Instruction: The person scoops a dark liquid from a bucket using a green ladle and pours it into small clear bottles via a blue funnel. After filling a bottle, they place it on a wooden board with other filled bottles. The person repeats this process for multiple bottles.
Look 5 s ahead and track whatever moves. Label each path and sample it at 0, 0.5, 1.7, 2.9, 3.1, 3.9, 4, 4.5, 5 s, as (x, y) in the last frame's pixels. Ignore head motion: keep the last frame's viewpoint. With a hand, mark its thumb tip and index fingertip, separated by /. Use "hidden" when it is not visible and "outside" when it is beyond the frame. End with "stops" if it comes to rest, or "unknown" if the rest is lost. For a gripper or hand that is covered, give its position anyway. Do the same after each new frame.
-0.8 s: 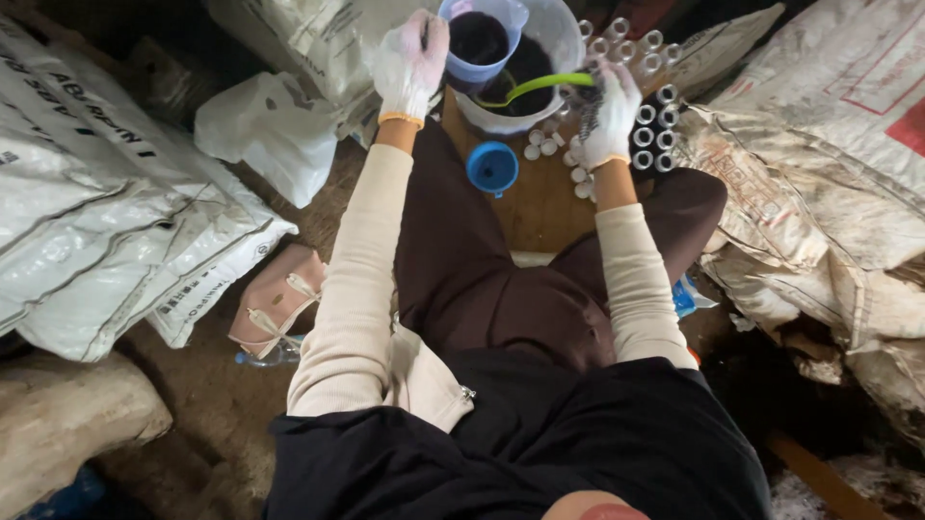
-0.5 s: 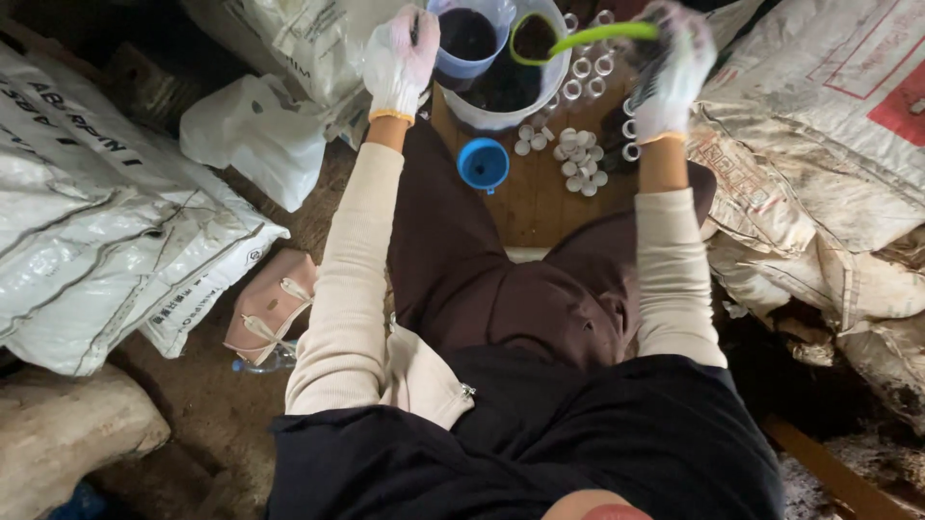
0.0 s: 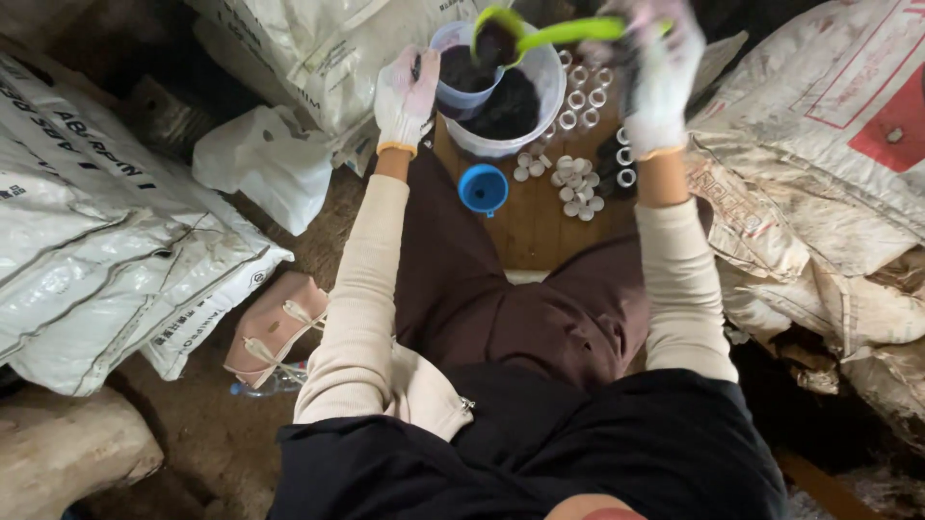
green ladle: (549, 35) (601, 125) (619, 208) (627, 190) stops
translucent blue measuring cup: (465, 69) (542, 98) (576, 213) (586, 196) stops
small clear bottle: hidden hidden (653, 101) (653, 101) (653, 101) (656, 93) (657, 93) (658, 89) (675, 105)
left hand: (432, 56)/(427, 58) (507, 88)/(485, 106) (540, 201)/(537, 198) (577, 221)/(577, 202) (606, 184)/(611, 175) (613, 165)/(604, 166) (612, 165)/(601, 167) (605, 174)/(599, 168) (611, 167)/(612, 151)
right hand: (636, 16)/(637, 10) (620, 122)/(627, 82) (588, 194)/(582, 201) (654, 205)/(669, 198) (676, 143)/(684, 143) (640, 101)/(643, 97) (640, 99)/(646, 81) (639, 99)/(650, 71) (680, 110)/(688, 100)

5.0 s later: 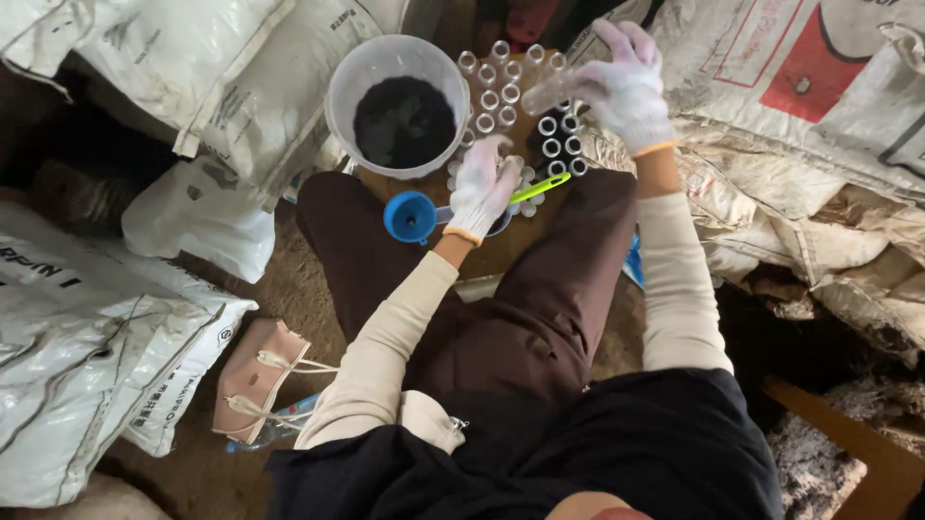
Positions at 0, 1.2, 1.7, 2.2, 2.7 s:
small clear bottle: (551, 94) (479, 194) (470, 203) (371, 179) (361, 175)
blue funnel: (409, 217) (409, 217) (409, 217) (409, 217) (407, 188)
left hand: (513, 164)/(510, 148) (492, 213)/(470, 155) (476, 194)/(469, 188) (409, 185)/(378, 163) (393, 182)/(372, 172)
right hand: (568, 93)/(573, 81) (494, 187)/(503, 181) (463, 198)/(466, 165) (436, 221)/(426, 192) (434, 208)/(427, 198)

